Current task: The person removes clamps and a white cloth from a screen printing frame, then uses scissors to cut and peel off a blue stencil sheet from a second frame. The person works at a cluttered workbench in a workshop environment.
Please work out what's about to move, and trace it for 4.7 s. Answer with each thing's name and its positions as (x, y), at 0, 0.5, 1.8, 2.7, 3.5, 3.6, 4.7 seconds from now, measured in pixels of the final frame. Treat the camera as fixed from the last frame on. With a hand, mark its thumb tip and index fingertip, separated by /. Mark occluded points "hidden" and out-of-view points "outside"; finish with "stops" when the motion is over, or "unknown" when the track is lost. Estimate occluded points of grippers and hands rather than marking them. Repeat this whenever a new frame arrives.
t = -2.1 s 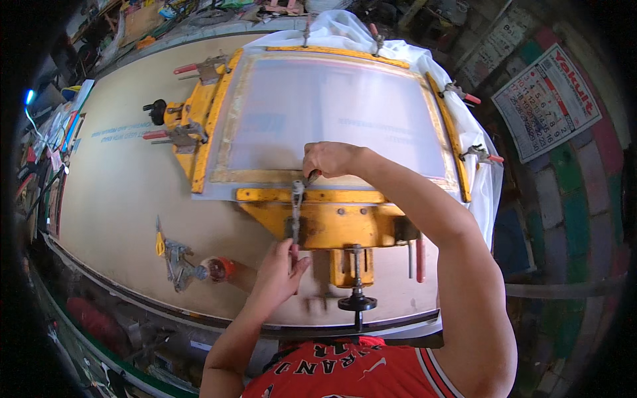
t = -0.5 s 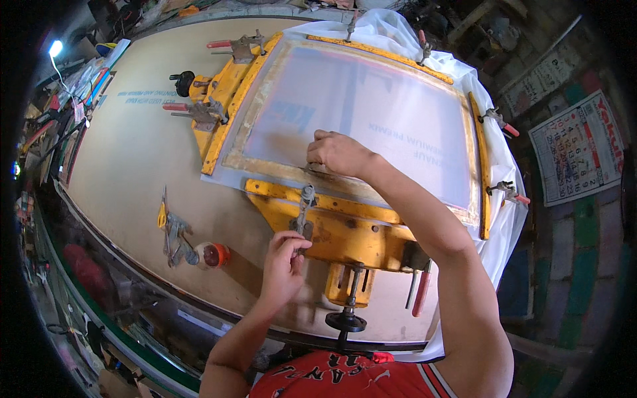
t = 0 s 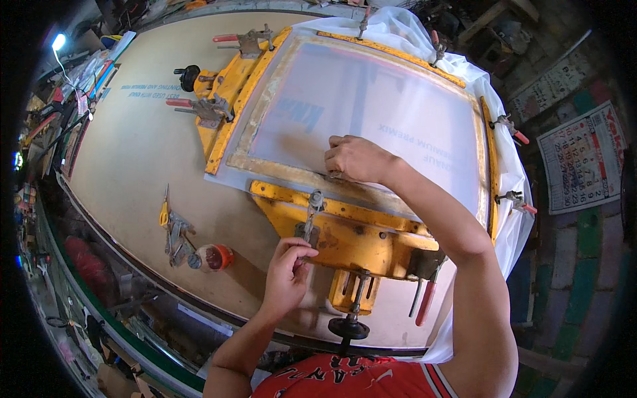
metal utility knife: (336, 174) (330, 171) (471, 214) (487, 203) (471, 236) (472, 239) (532, 366)
left hand: (307, 266)/(314, 253) (306, 265)/(313, 254) (409, 295)/(410, 285) (415, 285)/(428, 273) (436, 292)/(442, 276) (442, 293)/(448, 276) (521, 368)/(523, 366)
right hand: (339, 169)/(339, 170) (337, 167)/(334, 168) (478, 210)/(469, 208) (490, 210)/(489, 203) (478, 239)/(475, 233) (481, 244)/(478, 237) (530, 367)/(536, 364)

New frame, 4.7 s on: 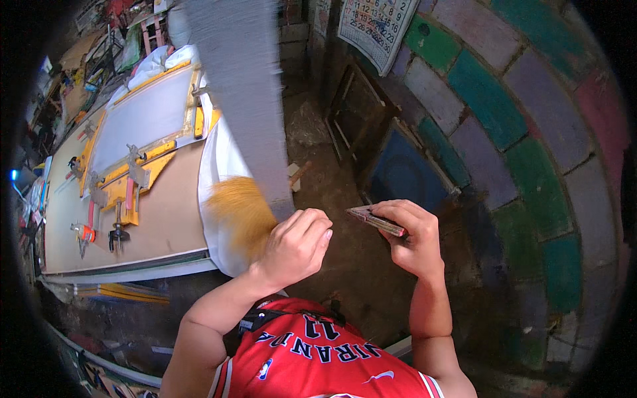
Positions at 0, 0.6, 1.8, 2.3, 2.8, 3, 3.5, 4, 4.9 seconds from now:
metal utility knife: (378, 222) (334, 143) (231, 63) (187, 91) (187, 133) (189, 141) (194, 115) (201, 94) (202, 70)
left hand: (327, 234)/(326, 228) (335, 170)/(327, 158) (248, 88)/(238, 88) (227, 97)/(209, 100) (230, 98)/(216, 100) (231, 100)/(216, 101) (232, 100)/(217, 102) (223, 92)/(213, 90) (229, 61)/(217, 76)
right hand: (384, 229)/(377, 212) (346, 144)/(332, 137) (234, 63)/(226, 62) (188, 87)/(185, 91) (182, 130)/(185, 135) (184, 139)/(187, 143) (190, 114)/(192, 113) (199, 92)/(199, 92) (207, 65)/(206, 66)

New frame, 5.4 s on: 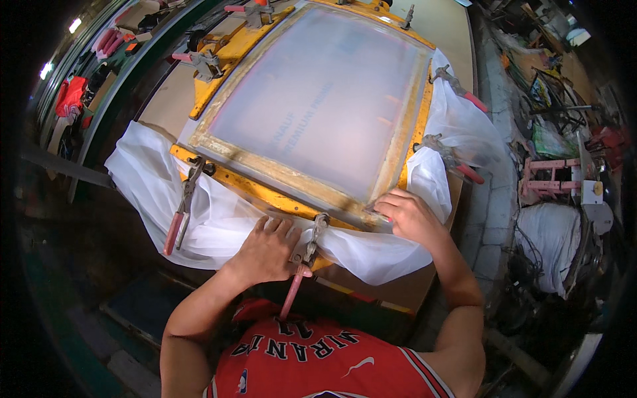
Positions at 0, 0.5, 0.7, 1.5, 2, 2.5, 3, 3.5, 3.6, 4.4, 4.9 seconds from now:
metal utility knife: (376, 211) (380, 228) (396, 182) (385, 372) outside (481, 375) (511, 335) (536, 241) (536, 223) (442, 94) (387, 158)
left hand: (311, 273)/(295, 234) (308, 272)/(305, 233) (308, 261)/(306, 223) (308, 328)/(325, 315) (359, 389)/(379, 384) (456, 379)/(468, 368) (495, 333)/(499, 323) (504, 251)/(499, 241) (504, 243)/(499, 233) (427, 152)/(399, 159) (434, 163)/(411, 174)
right hand: (390, 219)/(380, 213) (390, 229)/(379, 219) (400, 191)/(399, 178) (378, 372)/(390, 368) outside (477, 376)/(486, 372) (508, 337)/(514, 331) (534, 243)/(537, 236) (535, 226)/(537, 217) (446, 92)/(441, 93) (388, 149)/(388, 155)

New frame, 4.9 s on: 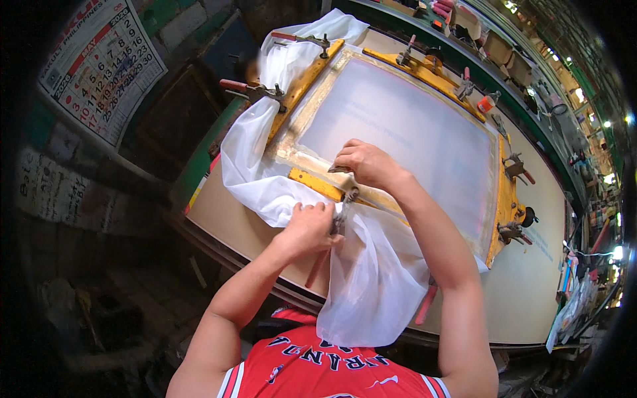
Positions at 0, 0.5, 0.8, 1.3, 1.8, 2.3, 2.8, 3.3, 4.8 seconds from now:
metal utility knife: (339, 169) (283, 156) (290, 162) (332, 183) (368, 202) (407, 221) (444, 242) (474, 256) (405, 202)
left hand: (340, 240)/(328, 211) (344, 259)/(325, 222) (341, 254)/(320, 219) (352, 230)/(332, 190) (367, 234)/(367, 201) (394, 249)/(393, 220) (416, 257)/(428, 234) (440, 253)/(445, 239) (394, 259)/(396, 245)
right hand: (349, 171)/(342, 170) (287, 156)/(286, 155) (297, 161)/(297, 157) (338, 182)/(338, 179) (373, 201)/(374, 199) (413, 220)/(414, 219) (448, 238)/(449, 238) (478, 254)/(477, 253) (414, 199)/(406, 200)

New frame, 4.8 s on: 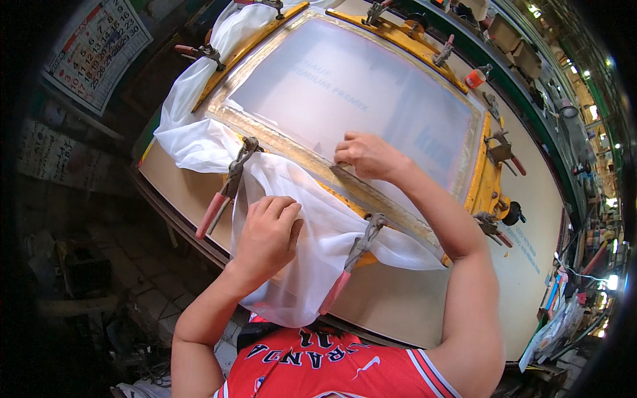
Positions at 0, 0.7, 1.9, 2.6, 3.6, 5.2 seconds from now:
metal utility knife: (340, 165) (372, 188) (437, 242) (470, 157) (447, 189) (463, 138)
left hand: (297, 225)/(299, 208) (345, 248)/(353, 231) (369, 256)/(376, 244) (414, 222)/(421, 210) (394, 225)/(403, 206) (402, 208)/(413, 187)
right hand: (352, 163)/(342, 163) (386, 188)/(372, 185) (446, 250)/(443, 244) (470, 163)/(469, 155) (451, 194)/(449, 192) (470, 139)/(470, 136)

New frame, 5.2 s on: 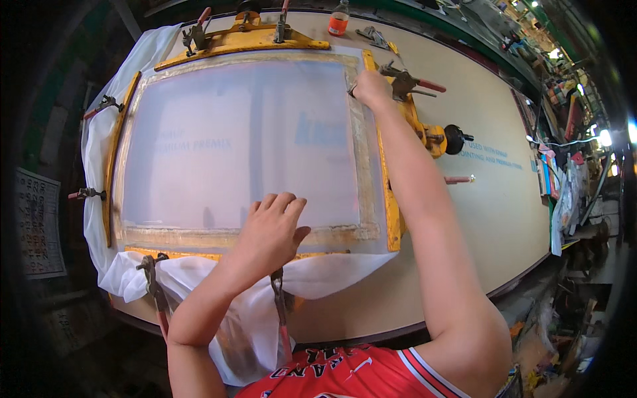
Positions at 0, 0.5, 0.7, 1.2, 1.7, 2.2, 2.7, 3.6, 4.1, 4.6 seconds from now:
metal utility knife: (352, 92) (363, 153) (365, 190) (371, 232) (281, 231) (139, 223) (126, 226) (125, 212) (128, 220) (126, 224)
left hand: (302, 230)/(301, 201) (309, 261)/(306, 230) (310, 263)/(307, 235) (299, 287)/(297, 262) (219, 317)/(203, 298) (145, 280)/(128, 257) (136, 277)/(122, 254) (126, 261)/(121, 243) stops
right hand: (360, 87)/(360, 84) (370, 156)/(366, 152) (372, 193)/(366, 187) (382, 233)/(374, 229) (301, 234)/(278, 228) (144, 221)/(140, 221) (129, 226)/(130, 226) (126, 211)/(126, 209) (130, 221)/(130, 219) (130, 228)/(128, 225)

